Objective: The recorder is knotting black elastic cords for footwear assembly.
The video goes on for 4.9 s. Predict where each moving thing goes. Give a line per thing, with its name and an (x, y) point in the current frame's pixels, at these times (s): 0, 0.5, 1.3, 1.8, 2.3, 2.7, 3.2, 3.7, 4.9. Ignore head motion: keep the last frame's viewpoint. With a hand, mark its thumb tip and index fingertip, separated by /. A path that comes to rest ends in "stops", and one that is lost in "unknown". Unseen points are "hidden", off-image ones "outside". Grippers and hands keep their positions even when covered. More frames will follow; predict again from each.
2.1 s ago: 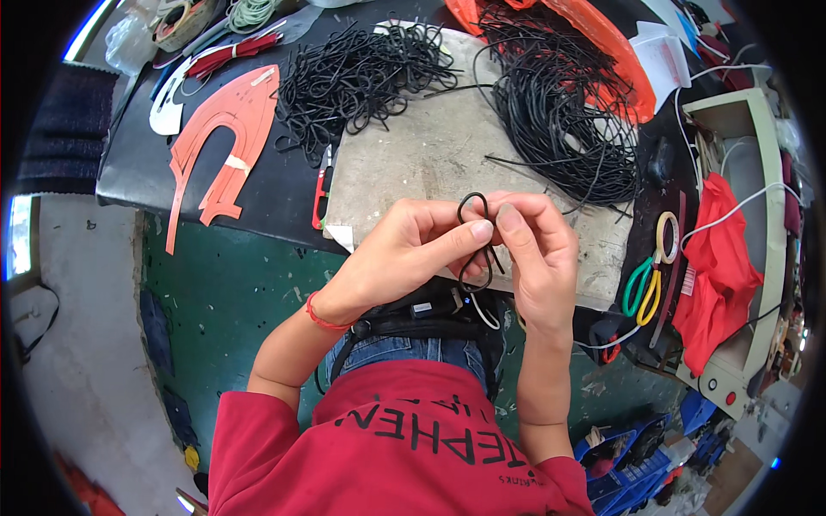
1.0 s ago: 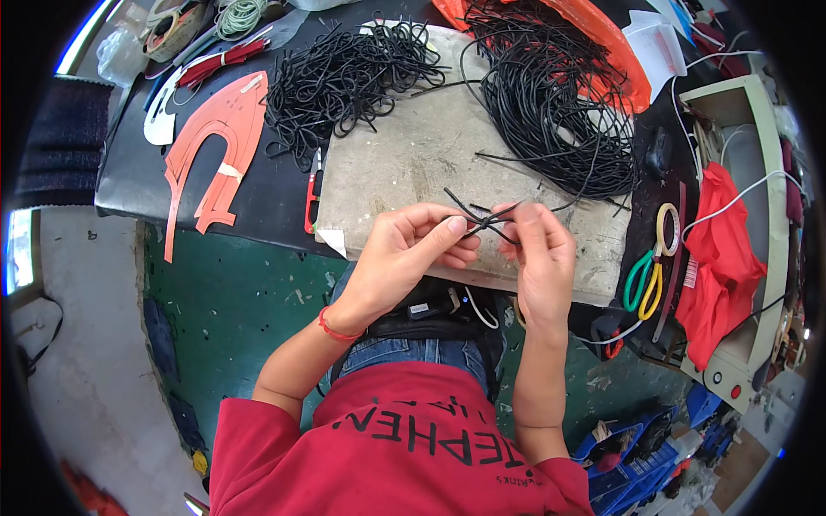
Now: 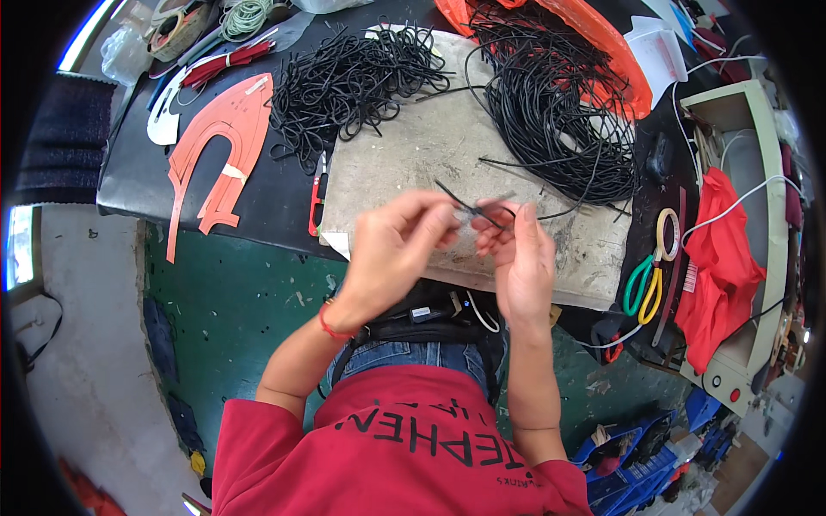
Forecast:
black elastic cord: hidden (511, 222) (474, 197) (480, 207) (490, 235) (472, 210) (475, 219) (472, 218) (489, 249)
left hand: (432, 200)/(440, 194) (473, 229)/(486, 213) (472, 211)/(481, 209) (473, 222)/(479, 219) (465, 249)/(484, 225) (458, 217)/(468, 200) (463, 230)/(463, 211) (463, 232)/(459, 206) (474, 273)/(485, 260)
right hand: (522, 210)/(492, 203) (501, 228)/(509, 216) (493, 223)/(492, 201) (493, 223)/(501, 210) (514, 219)/(508, 208) (490, 259)/(483, 236) (484, 238)/(486, 233) (480, 227)/(490, 226) (522, 202)/(518, 238)

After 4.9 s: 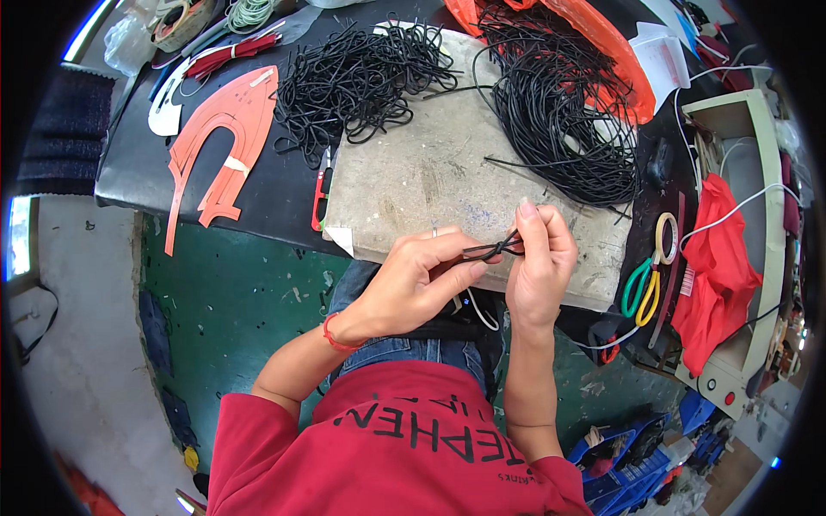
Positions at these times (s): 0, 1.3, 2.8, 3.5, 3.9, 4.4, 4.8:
black elastic cord: (497, 248) (489, 199) (485, 209) (424, 151) (392, 123) stops
black elastic cord: hidden hidden hidden hidden (504, 215) (468, 187) (474, 202)
left hand: (480, 272)/(490, 259) (465, 191)/(475, 196) (468, 209)/(478, 202) (386, 122)/(386, 88) (465, 235)/(472, 222) (470, 203)/(480, 206) (462, 199)/(471, 203)
right hand: (530, 203)/(524, 238) (470, 233)/(475, 206) (509, 213)/(497, 216) (540, 175)/(540, 159) (545, 216)/(550, 198) (491, 219)/(489, 196) (501, 214)/(506, 203)

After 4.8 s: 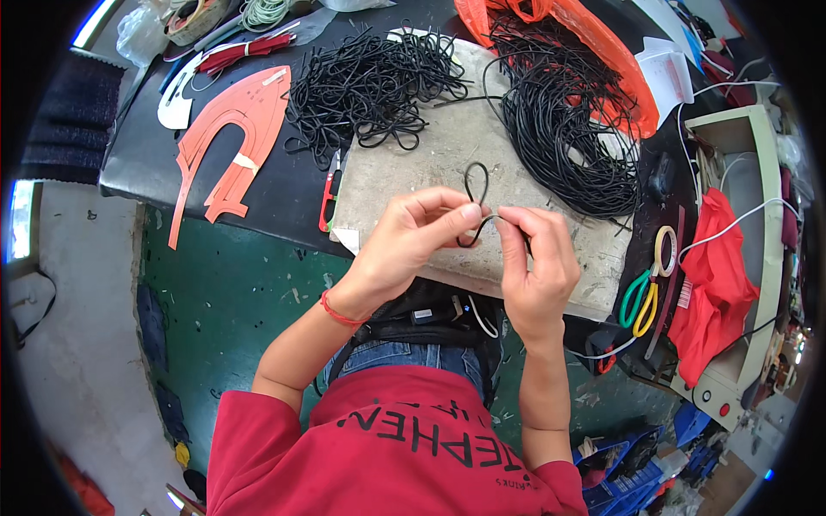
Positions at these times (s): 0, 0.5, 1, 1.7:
black elastic cord: (480, 210) (488, 235) (484, 208) (492, 234)
left hand: (468, 207)/(477, 211) (468, 233)/(470, 226) (466, 218)/(478, 200) (473, 242)/(483, 231)
right hand: (506, 223)/(511, 213) (526, 235)/(528, 223) (499, 253)/(487, 227) (482, 230)/(497, 215)

